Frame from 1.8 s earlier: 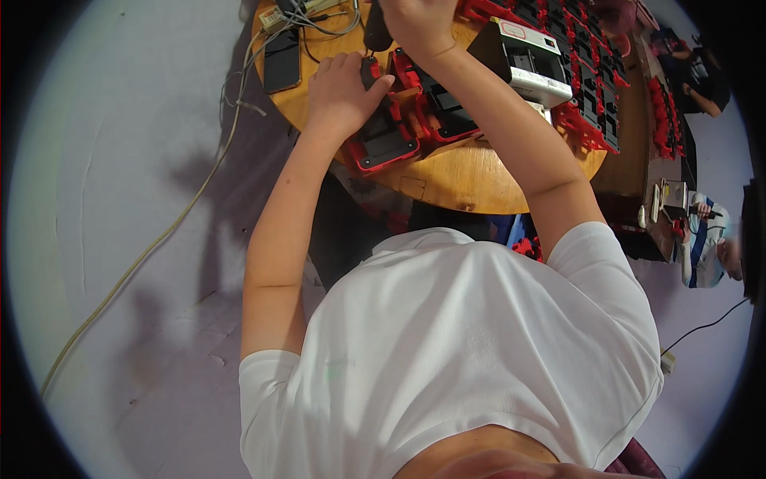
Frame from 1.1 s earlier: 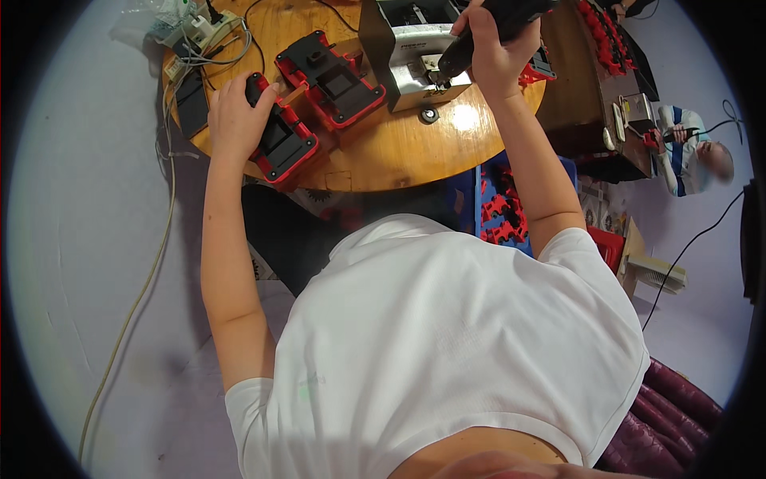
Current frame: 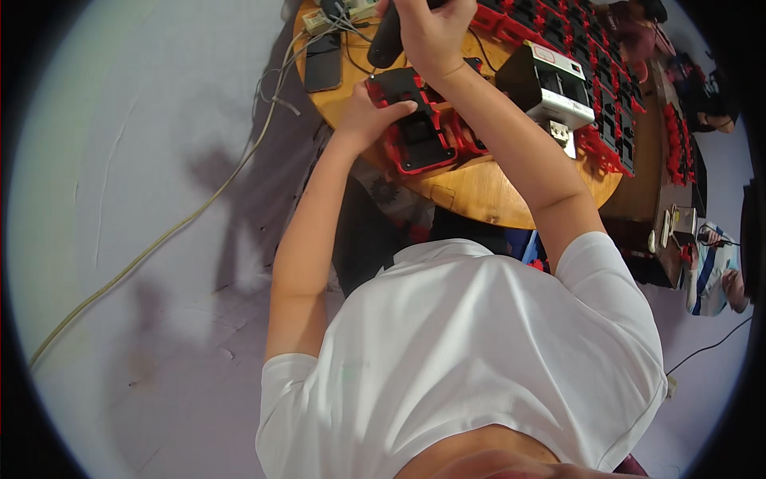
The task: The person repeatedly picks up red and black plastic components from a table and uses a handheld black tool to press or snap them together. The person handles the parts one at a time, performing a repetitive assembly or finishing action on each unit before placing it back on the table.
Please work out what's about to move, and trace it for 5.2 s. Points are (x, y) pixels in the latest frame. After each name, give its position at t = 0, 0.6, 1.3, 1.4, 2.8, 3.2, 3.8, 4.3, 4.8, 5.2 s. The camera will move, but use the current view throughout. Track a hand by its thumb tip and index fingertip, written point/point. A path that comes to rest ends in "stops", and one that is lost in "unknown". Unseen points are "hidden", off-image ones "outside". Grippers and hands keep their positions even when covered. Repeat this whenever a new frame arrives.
black electric screwdriver: (393, 30) (396, 27) (594, 94) (599, 95) (487, 101) (584, 73) (697, 123) (689, 139) (669, 165) (653, 160)
red and black plastic component: (409, 120) (411, 121) (400, 137) (400, 137) hidden hidden hidden hidden hidden hidden
red and black plastic component: (467, 120) (467, 120) (481, 99) (486, 97) hidden hidden hidden hidden hidden hidden
red and black plastic component: hidden hidden hidden hidden outside outside outside outside (428, 92) (415, 94)
red and black plastic component: hidden hidden hidden hidden (524, 12) (524, 12) (524, 12) outside (489, 93) (477, 100)
left hand: (416, 107)/(378, 85) (413, 110)/(381, 86) (478, 65)/(440, 54) (477, 57)/(440, 50) (633, 236)/(625, 216) outside (507, 39)/(516, 20) (470, 25)/outside (469, 146)/(480, 109) (445, 147)/(459, 89)
right hand: outside outside (608, 39)/(601, 31) (610, 43)/(602, 31) (473, 114)/(477, 95) (574, 70)/(576, 45) (729, 168)/(709, 102) (723, 161)/(701, 104) (705, 173)/(684, 114) (686, 145)/(675, 116)

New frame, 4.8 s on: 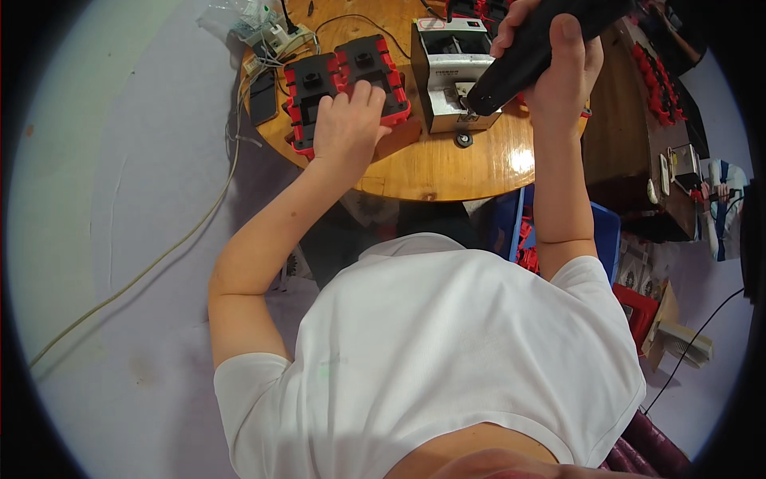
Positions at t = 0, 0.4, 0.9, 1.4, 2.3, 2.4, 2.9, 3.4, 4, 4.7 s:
black electric screwdriver: (539, 48) (534, 59) (543, 63) (535, 67) (523, 73) (521, 74) (505, 72) (489, 78) (427, 72) (474, 67)
red and black plastic component: (314, 98) (304, 104) (316, 114) (308, 113) (322, 132) stops
red and black plastic component: (372, 79) (372, 89) (375, 93) (375, 93) (380, 105) (379, 102) (378, 99) (377, 99) (386, 97) (383, 99)
left hand: (383, 133)/(377, 97) (364, 141)/(354, 86) (343, 152)/(312, 111) (340, 149)/(325, 115) (415, 109)/(394, 63) (417, 105)/(397, 63) (358, 79)/(339, 64) (365, 85)/(340, 64) (367, 95)/(342, 61) (366, 95)/(341, 62)
right hand: (573, 21)/outside (551, 16)/(543, 1) (530, 49)/(534, 38) (552, 41)/(546, 24) (517, 56)/(531, 48) (513, 56)/(531, 46) (488, 57)/(511, 45) (480, 41)/(497, 33) (446, 14)/(449, 2) (498, 17)/(499, 7)

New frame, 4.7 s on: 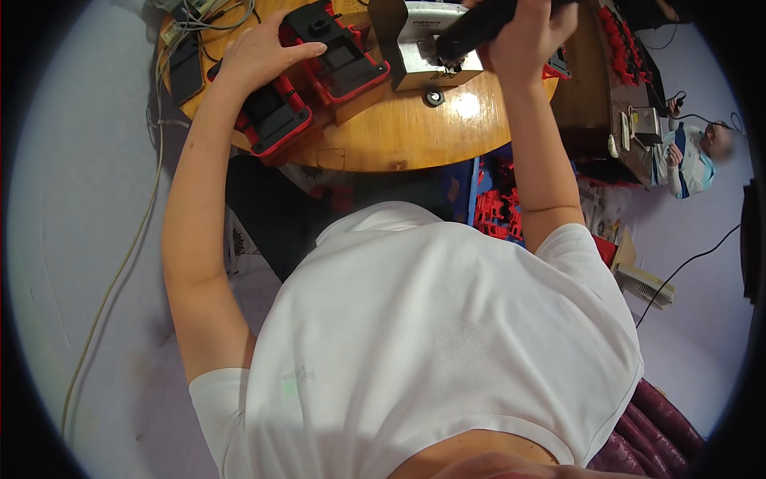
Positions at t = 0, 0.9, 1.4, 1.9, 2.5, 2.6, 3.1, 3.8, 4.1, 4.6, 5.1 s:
black electric screwdriver: (485, 24) (498, 33) (383, 41) (347, 49) (518, 18) (523, 22) (443, 37) (285, 72) (427, 29) (484, 33) (258, 87)
left hand: (314, 50)/(281, 12) (297, 42)/(277, 13) (283, 33)/(279, 17) (284, 35)/(278, 23) (279, 32)/(278, 22) (278, 32)/(276, 22) (274, 32)/(270, 19) (291, 23)/(290, 11) (281, 30)/(274, 24) (273, 32)/(266, 27) (283, 35)/(286, 3)
right hand: outside outside outside outside outside (522, 4)/outside outside (242, 59)/outside outside outside (264, 8)/outside

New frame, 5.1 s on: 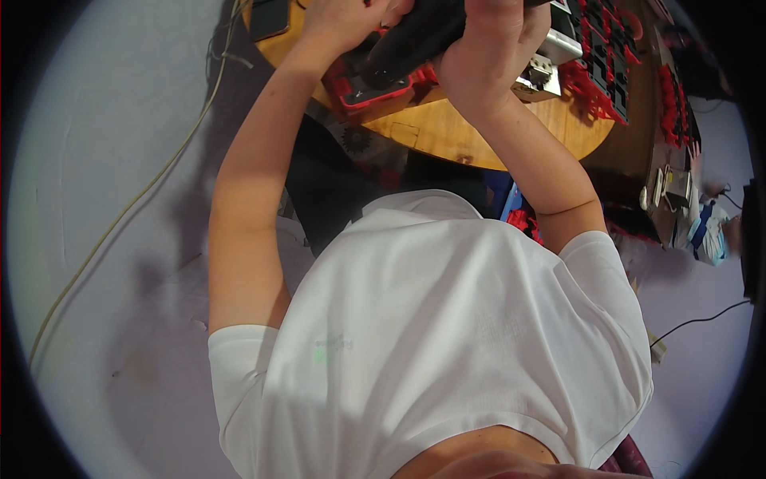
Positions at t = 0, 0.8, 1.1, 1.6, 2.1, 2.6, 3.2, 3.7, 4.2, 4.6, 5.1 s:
black electric screwdriver: (425, 34) (384, 43) (588, 62) (601, 72) (576, 48) outside outside (595, 62) (527, 13) outside outside
right hand: outside (312, 4)/outside (602, 16)/(633, 13) (601, 48)/(629, 50) (625, 1)/(624, 3) outside outside (595, 36)/(618, 32) outside outside outside

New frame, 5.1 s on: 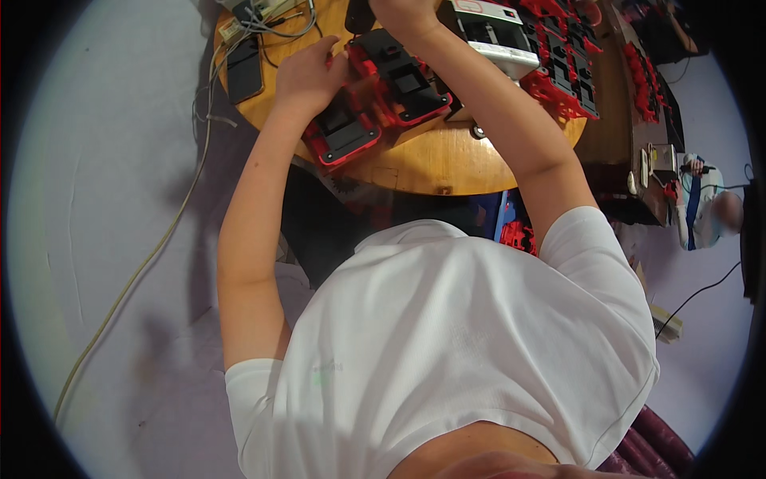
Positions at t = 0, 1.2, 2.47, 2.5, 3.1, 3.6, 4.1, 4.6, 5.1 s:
black electric screwdriver: (360, 16) (370, 13) (364, 19) (387, 19) (528, 71) (279, 36) (260, 49) (458, 16) (515, 73)
red and black plastic component: (336, 122) (334, 111) (332, 115) (332, 116) (328, 115) (336, 108) (338, 113) (329, 111) (321, 97)
red and black plastic component: (400, 78) (400, 78) (400, 78) (400, 78) (400, 78) (400, 78) (400, 78) (401, 79) (325, 107)
left hand: (345, 54)/(337, 38) (343, 80)/(295, 47) (343, 81)/(307, 57) (342, 82)/(307, 58) (332, 83)/(295, 54) (334, 93)/(286, 73) (342, 95)/(290, 73) (409, 59)/(359, 20) (359, 27)/(350, 50)
right hand: outside outside outside outside (534, 19)/(545, 19) outside (213, 3)/outside outside (502, 22)/(499, 3)

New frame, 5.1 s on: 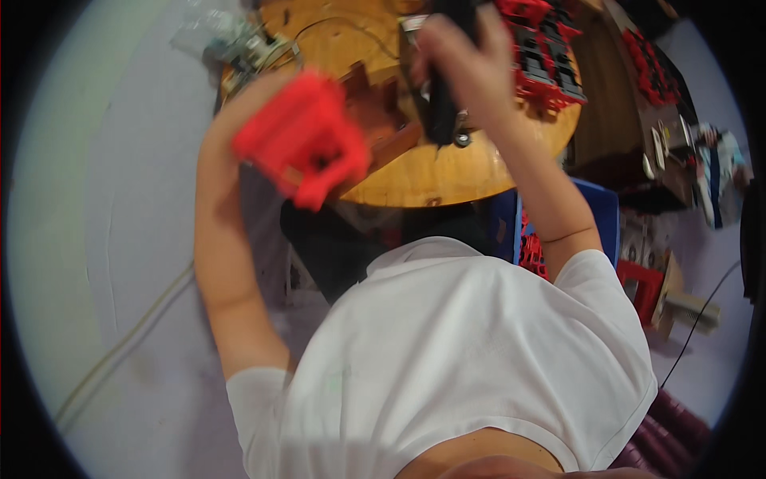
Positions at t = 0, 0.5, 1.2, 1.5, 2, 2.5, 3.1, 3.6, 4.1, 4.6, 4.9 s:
black electric screwdriver: (446, 72) (385, 99) (370, 85) (384, 86) (372, 106) (361, 127) (360, 128) (363, 127) (354, 129) (355, 133) (391, 93)
red and black plastic component: (312, 130) (302, 118) (587, 225) (603, 249) hidden hidden hidden hidden hidden hidden hidden
red and black plastic component: (302, 138) (313, 191) (603, 177) (607, 214) hidden hidden hidden hidden hidden hidden hidden
red and black plastic component: outside outside outside outside outside outside (400, 12) outside outside outside (246, 52)
red and black plastic component: hidden hidden hidden outside outside outside outside outside outside outside (274, 15)
left hand: (315, 67)/(322, 87) (336, 135)/(323, 143) (622, 151)/(589, 125) (617, 149)/(613, 117) outside outside (376, 31)/(384, 36) (401, 26)/(412, 9) (430, 32)/(435, 9) (387, 14)/outside (257, 52)/(235, 34)
right hand: (409, 30)/(420, 13) (362, 117)/(380, 90) (354, 117)/(367, 90) (355, 131)/(377, 91) (356, 141)/(369, 87) (354, 156)/(358, 125) (356, 156)/(361, 127) (357, 156)/(361, 127) (355, 156)/(359, 131) (357, 160)/(350, 123) (372, 119)/(374, 88)

